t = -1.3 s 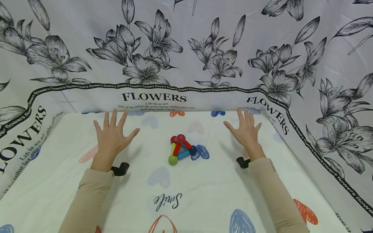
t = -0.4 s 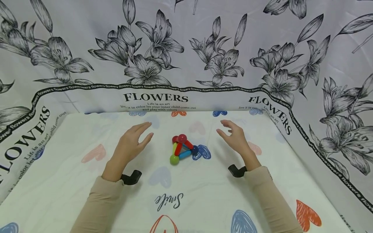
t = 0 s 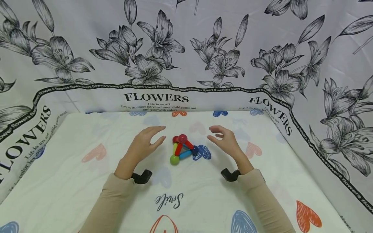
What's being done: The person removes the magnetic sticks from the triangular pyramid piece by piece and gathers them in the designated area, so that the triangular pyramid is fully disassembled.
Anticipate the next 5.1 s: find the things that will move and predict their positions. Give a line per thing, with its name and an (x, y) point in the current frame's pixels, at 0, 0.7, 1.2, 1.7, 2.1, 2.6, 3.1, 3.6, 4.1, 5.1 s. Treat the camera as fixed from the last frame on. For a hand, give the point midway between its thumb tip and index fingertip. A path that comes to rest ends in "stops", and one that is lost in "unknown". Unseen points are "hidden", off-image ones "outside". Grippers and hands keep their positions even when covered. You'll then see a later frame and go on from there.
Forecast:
red magnetic ball: (182, 138) (182, 138) (182, 138) (182, 138) (182, 138) (180, 138) (178, 139) (174, 138) (169, 138) (162, 139)
red magnetic stick: (178, 149) (178, 149) (178, 149) (178, 149) (178, 149) (177, 151) (176, 150) (174, 150) (171, 149) (167, 149)
red magnetic stick: (189, 145) (189, 145) (188, 142) (188, 141) (187, 142) (188, 141) (190, 142) (194, 143) (197, 143) (200, 146)
left hand: (161, 134) (175, 137) (180, 140) (180, 140) (180, 140) (177, 140) (175, 139) (171, 139) (167, 139) (159, 140)
right hand: (205, 133) (188, 139) (182, 142) (182, 142) (182, 143) (183, 142) (185, 141) (190, 141) (194, 142) (198, 146)

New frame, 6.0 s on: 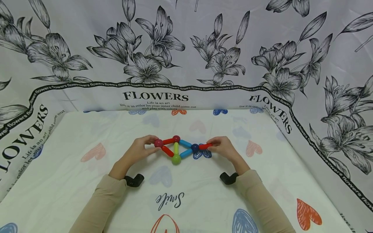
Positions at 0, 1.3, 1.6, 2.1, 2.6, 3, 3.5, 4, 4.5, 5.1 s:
right hand: (204, 147) (206, 151) (206, 151) (201, 143) (186, 139) (175, 139) (166, 138) (161, 141) (161, 146) (161, 146)

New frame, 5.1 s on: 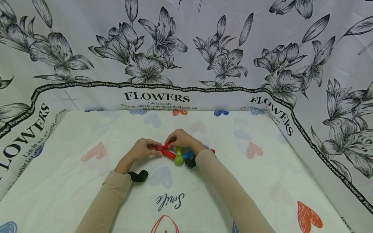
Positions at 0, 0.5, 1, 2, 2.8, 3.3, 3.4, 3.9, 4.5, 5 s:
red magnetic ball: (159, 148) (159, 148) (160, 148) (160, 149) (160, 148) (158, 147) (158, 146) (157, 135) (159, 129) (160, 128)
left hand: (157, 150) (157, 150) (157, 150) (156, 150) (157, 150) (156, 149) (155, 147) (154, 135) (156, 129) (156, 127)
right hand: (162, 147) (162, 144) (162, 142) (159, 149) (159, 152) (158, 155) (158, 155) (158, 155) (158, 155) (160, 150)

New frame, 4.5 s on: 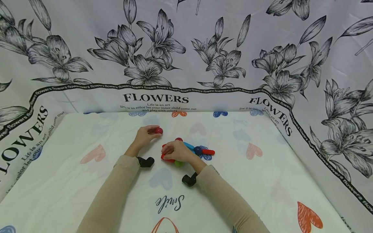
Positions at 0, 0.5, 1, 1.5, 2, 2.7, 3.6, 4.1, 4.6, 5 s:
magnetic stick-and-ball frame: (189, 147) (189, 147) (189, 147) (189, 147) (189, 147) (185, 153) stops
red magnetic stick: (164, 146) (164, 146) (164, 146) (164, 146) (164, 146) (164, 146) (168, 144) (168, 144) (160, 145) (154, 145)
left hand: (155, 131) (155, 128) (156, 128) (154, 129) (150, 132) (158, 140) (165, 146) (165, 146) (157, 146) (151, 146)
right hand: (158, 156) (160, 151) (170, 141) (176, 137) (175, 140) stops

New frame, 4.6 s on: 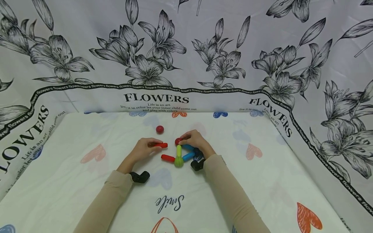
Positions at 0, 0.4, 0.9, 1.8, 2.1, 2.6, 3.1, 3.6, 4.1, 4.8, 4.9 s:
red magnetic stick: (161, 145) (154, 144) (145, 142) (132, 141) stops
left hand: (157, 146) (151, 146) (142, 144) (129, 141) (127, 142) (127, 142) (127, 142) (132, 143) (143, 149) (158, 156) (160, 157)
right hand: (175, 142) (175, 141) (175, 141) (175, 141) (175, 141) (175, 141) (178, 139) (176, 144) (175, 154) (174, 161) (173, 161)

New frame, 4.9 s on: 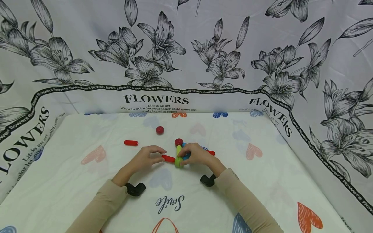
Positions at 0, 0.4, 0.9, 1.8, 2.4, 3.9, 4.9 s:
red magnetic stick: (168, 159) (168, 158) (168, 158) (168, 159) (160, 158) (138, 153) (129, 149)
left hand: (160, 157) (166, 160) (167, 161) (167, 162) (159, 161) (136, 155) (127, 151)

